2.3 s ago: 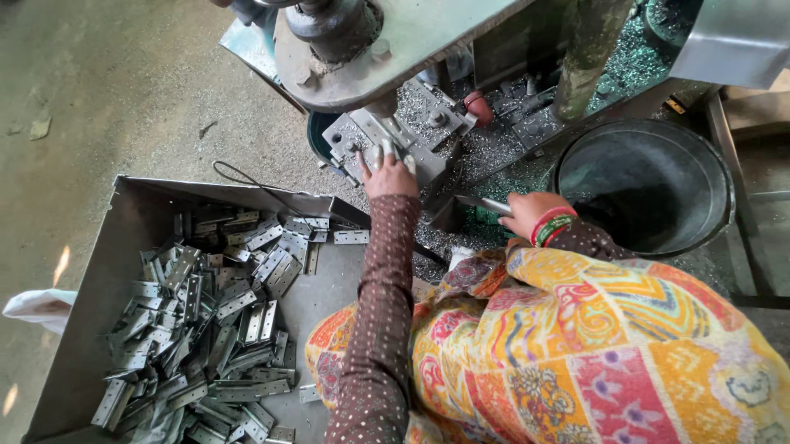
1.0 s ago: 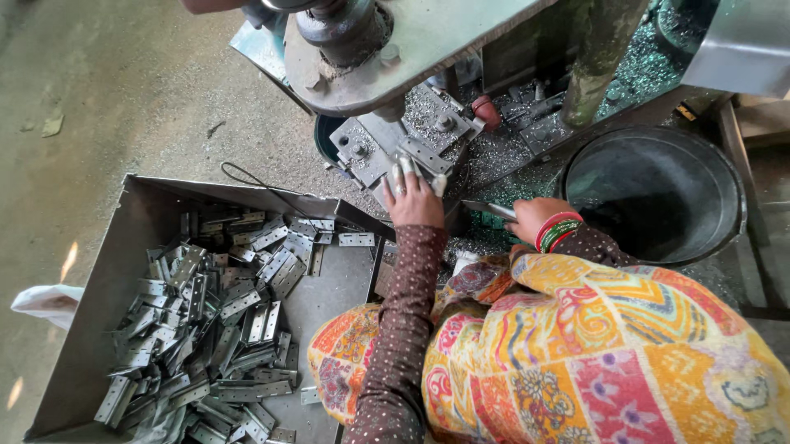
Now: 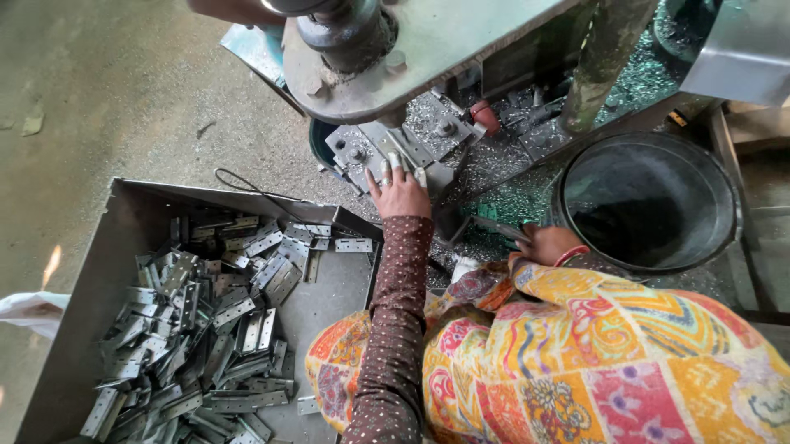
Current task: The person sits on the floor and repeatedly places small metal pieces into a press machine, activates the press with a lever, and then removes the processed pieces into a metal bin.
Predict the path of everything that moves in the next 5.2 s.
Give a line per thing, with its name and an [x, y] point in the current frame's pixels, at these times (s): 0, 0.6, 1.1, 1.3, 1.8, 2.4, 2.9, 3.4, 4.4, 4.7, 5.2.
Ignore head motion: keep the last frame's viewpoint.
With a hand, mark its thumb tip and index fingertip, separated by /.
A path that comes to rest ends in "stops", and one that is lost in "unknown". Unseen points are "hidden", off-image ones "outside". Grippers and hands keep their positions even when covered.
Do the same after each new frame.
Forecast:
metal press lever handle: [509, 231] [510, 226] [510, 232] [507, 232] [503, 212] [503, 214] [501, 218] [500, 216] [507, 230] [511, 232] [503, 222]
steel hinge with holes: [409, 147] [393, 136] [389, 138] [381, 134] [381, 134] [381, 134] [381, 134] [381, 134] [381, 134] [381, 134] hidden
steel hinge with holes: [354, 245] [354, 245] [354, 245] [354, 245] [354, 245] [346, 248] [326, 254] [419, 174] [419, 160] [410, 155] [394, 147]
left hand: [418, 178]/[409, 172] [411, 167]/[405, 166] [410, 165]/[406, 167] [402, 184]/[398, 175] [351, 257]/[350, 227] [345, 262]/[340, 251] [315, 271]/[290, 269] [408, 201]/[386, 179] [426, 186]/[418, 180] [418, 181]/[414, 179] [409, 170]/[405, 172]

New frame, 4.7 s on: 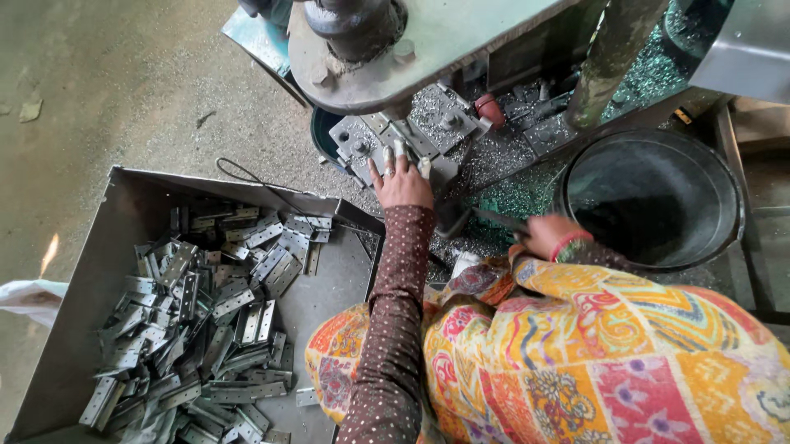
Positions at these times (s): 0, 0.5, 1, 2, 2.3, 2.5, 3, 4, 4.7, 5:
metal press lever handle: [509, 223] [501, 213] [495, 208] [499, 206] [497, 205] [495, 204] [497, 214] [504, 227] [497, 210] [508, 222]
steel hinge with holes: [410, 141] [393, 133] [386, 122] [435, 160] [407, 166] [403, 168] [425, 152] [422, 153] [404, 133] [392, 129]
left hand: [417, 170]/[412, 168] [408, 159]/[404, 161] [404, 155]/[402, 159] [420, 180]/[413, 177] [410, 179]/[403, 167] [399, 180]/[366, 165] [426, 178]/[414, 168] [426, 177]/[413, 169] [415, 165]/[407, 161] [410, 160]/[402, 154]
right hand: [517, 241]/[530, 236] [511, 232]/[526, 224] [510, 227]/[525, 218] [507, 222]/[522, 213] [506, 222]/[520, 214] [506, 224]/[522, 215] [511, 232]/[526, 222] [511, 241]/[523, 238] [511, 231]/[525, 221] [516, 237]/[524, 227]

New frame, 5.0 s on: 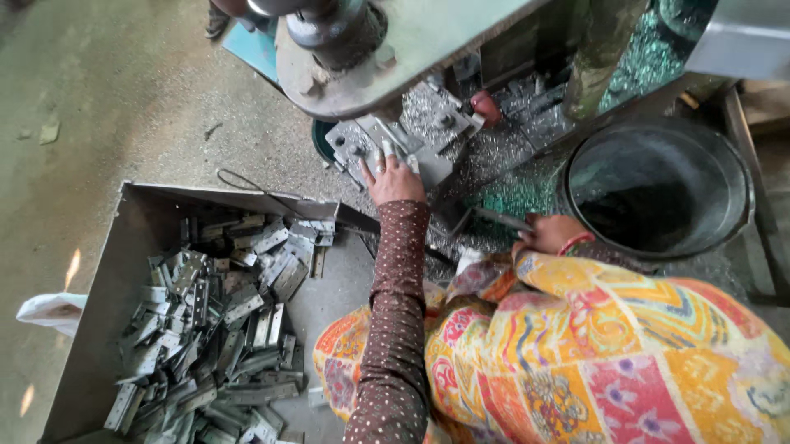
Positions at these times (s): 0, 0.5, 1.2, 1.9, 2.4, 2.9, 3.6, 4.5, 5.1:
metal press lever handle: [511, 222] [508, 225] [506, 198] [506, 200] [498, 208] [493, 213] [503, 219] [504, 220] [497, 210]
steel hinge with holes: [388, 137] [377, 139] [370, 131] [370, 131] [370, 131] [370, 131] [370, 131] hidden hidden
steel hinge with holes: [318, 227] [318, 227] [314, 223] [311, 249] [324, 264] [417, 162] [414, 155] [399, 148] [384, 139]
left hand: [408, 165]/[401, 160] [406, 156]/[401, 153] [332, 239]/[312, 229] [311, 262]/[304, 254] [324, 281]/[321, 261] [421, 194]/[421, 167] [418, 187]/[410, 180] [411, 174]/[405, 172] [410, 169]/[400, 169]
right hand: [520, 237]/[528, 226] [518, 237]/[528, 227] [517, 215]/[535, 203] [515, 212]/[532, 203] [511, 223]/[526, 214] [509, 229]/[520, 218] [516, 237]/[527, 229] [514, 235]/[526, 229] [510, 228]/[523, 221]

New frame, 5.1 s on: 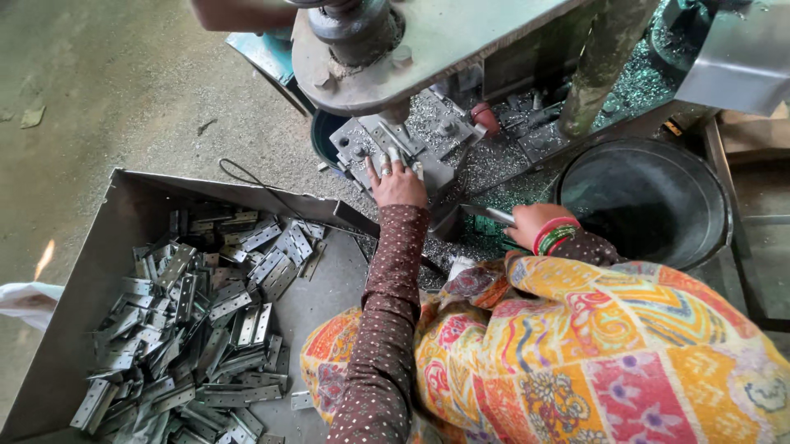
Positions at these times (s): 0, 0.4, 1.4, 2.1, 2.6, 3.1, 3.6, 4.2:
metal press lever handle: [497, 216] [504, 223] [495, 211] [494, 208] [495, 216] [505, 231] [505, 226] [503, 224]
steel hinge with holes: [393, 139] [388, 130] [431, 165] [393, 163] [423, 159] [419, 159] [417, 148] [399, 137]
left hand: [416, 170]/[406, 170] [415, 173]/[409, 176] [435, 196]/[429, 183] [389, 192]/[381, 165] [426, 187]/[413, 172] [426, 186]/[414, 171] [426, 182]/[413, 177] [415, 176]/[410, 171]

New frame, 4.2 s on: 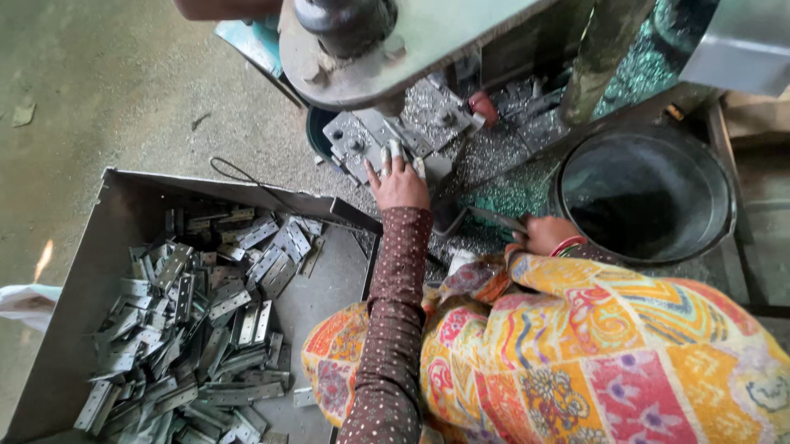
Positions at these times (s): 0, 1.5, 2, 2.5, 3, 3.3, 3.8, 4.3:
steel hinge with holes: [400, 136] [382, 126] stops
steel hinge with holes: [294, 237] [295, 234] [298, 236] [337, 255] [389, 195] [424, 169] [419, 154] [415, 151]
left hand: [417, 174]/[411, 170] [309, 240]/[286, 244] [314, 244]/[301, 240] [334, 263]/[319, 267] [381, 213]/[370, 200] [428, 209]/[398, 193] [429, 188]/[420, 187] [431, 180]/[418, 184]
right hand: [515, 239]/[527, 233] [519, 225]/[537, 217] [519, 222]/[534, 214] [517, 225]/[533, 218] [510, 230]/[523, 223] stops

